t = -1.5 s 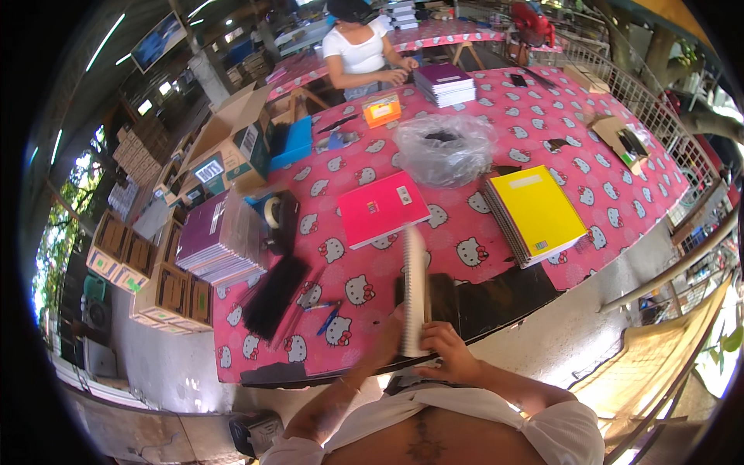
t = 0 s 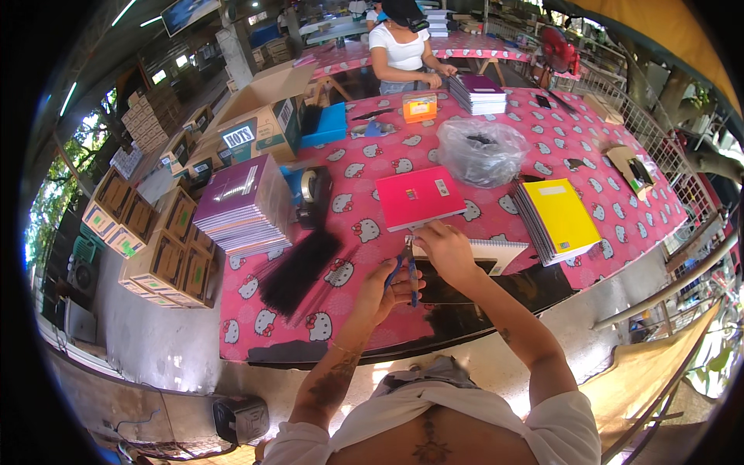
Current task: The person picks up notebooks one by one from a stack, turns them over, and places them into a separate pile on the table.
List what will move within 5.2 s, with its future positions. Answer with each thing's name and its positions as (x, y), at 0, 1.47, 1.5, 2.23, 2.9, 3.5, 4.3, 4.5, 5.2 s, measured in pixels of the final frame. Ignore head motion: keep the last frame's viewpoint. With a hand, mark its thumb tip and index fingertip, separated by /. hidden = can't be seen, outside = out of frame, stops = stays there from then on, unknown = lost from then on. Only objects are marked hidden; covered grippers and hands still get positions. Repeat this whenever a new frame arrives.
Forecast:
white spiral notebook: (479, 256) (557, 218) stops
pink notebook: (420, 196) (420, 196) (420, 196) (414, 198) (418, 196) (448, 211) (455, 256) (453, 257) (461, 260)
blue-handled pliers: (405, 272) (359, 299) stops
left hand: (390, 259)/(409, 262) (543, 215)/(533, 201) (543, 215)/(533, 202) (420, 224)/(422, 214) (419, 210)/(421, 204) (413, 210)/(413, 194) (429, 271)/(421, 254) (421, 270)/(411, 248) (345, 248)/(341, 241)
right hand: (419, 244)/(419, 234) (587, 241)/(586, 236) (588, 241)/(587, 236) (489, 261)/(486, 239) (471, 217)/(471, 215) (495, 229)/(489, 220) (479, 271)/(490, 256) (477, 268)/(490, 254) (442, 282)/(447, 253)

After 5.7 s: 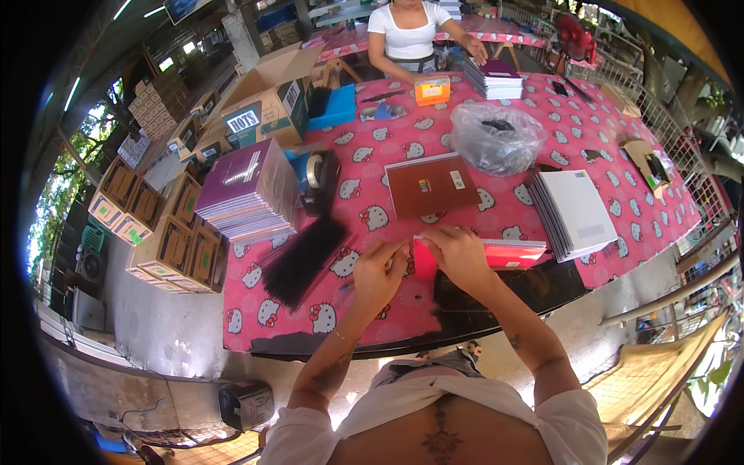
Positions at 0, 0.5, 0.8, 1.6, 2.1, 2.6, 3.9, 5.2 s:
pink notebook: (479, 256) (482, 254) (483, 254) (478, 252) (466, 248) (473, 249) (475, 248) (470, 251)
thin spiral binding coil: (393, 250) (392, 244) (393, 243) (403, 233) (440, 230) (452, 234) (471, 231) (470, 240)
left hand: (406, 249)/(406, 244) (407, 237)/(399, 236) (421, 247)/(419, 229) (437, 258)/(414, 220) (444, 257)/(430, 218) (460, 294)/(457, 255) (497, 261)/(487, 218) (516, 260)/(510, 252)
right hand: (428, 242)/(429, 236) (428, 242)/(429, 236) (434, 246)/(432, 237) (451, 238)/(447, 232) (473, 239)/(471, 229) (476, 243)/(476, 232) (505, 253)/(501, 239) (504, 275)/(505, 265)

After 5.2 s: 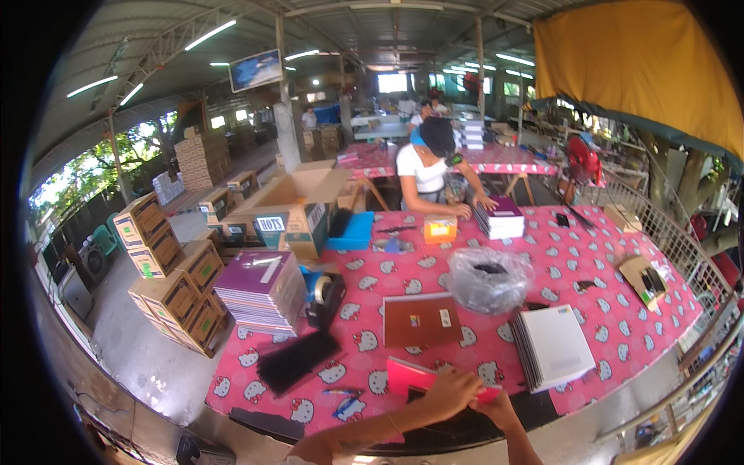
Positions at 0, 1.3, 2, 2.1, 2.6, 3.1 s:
pink notebook: (442, 381) (445, 390) (458, 409) (460, 392) (457, 397) (452, 390)
blue-handled pliers: (346, 399) (346, 399) (346, 399) (360, 405) (366, 394) (384, 401)
thin spiral binding coil: (442, 372) (444, 380) (460, 407) (462, 380) (459, 391) (456, 382)
left hand: (481, 392)/(477, 385) (490, 400)/(487, 389) (398, 397)/(396, 389) (372, 402)/(363, 388) (361, 384)/(366, 379) (375, 392)/(388, 391)
right hand: (471, 403)/(474, 395) (487, 405)/(494, 393) (426, 433)/(413, 421) (425, 413)/(415, 398) (407, 390)/(418, 370) (416, 378)/(418, 370)

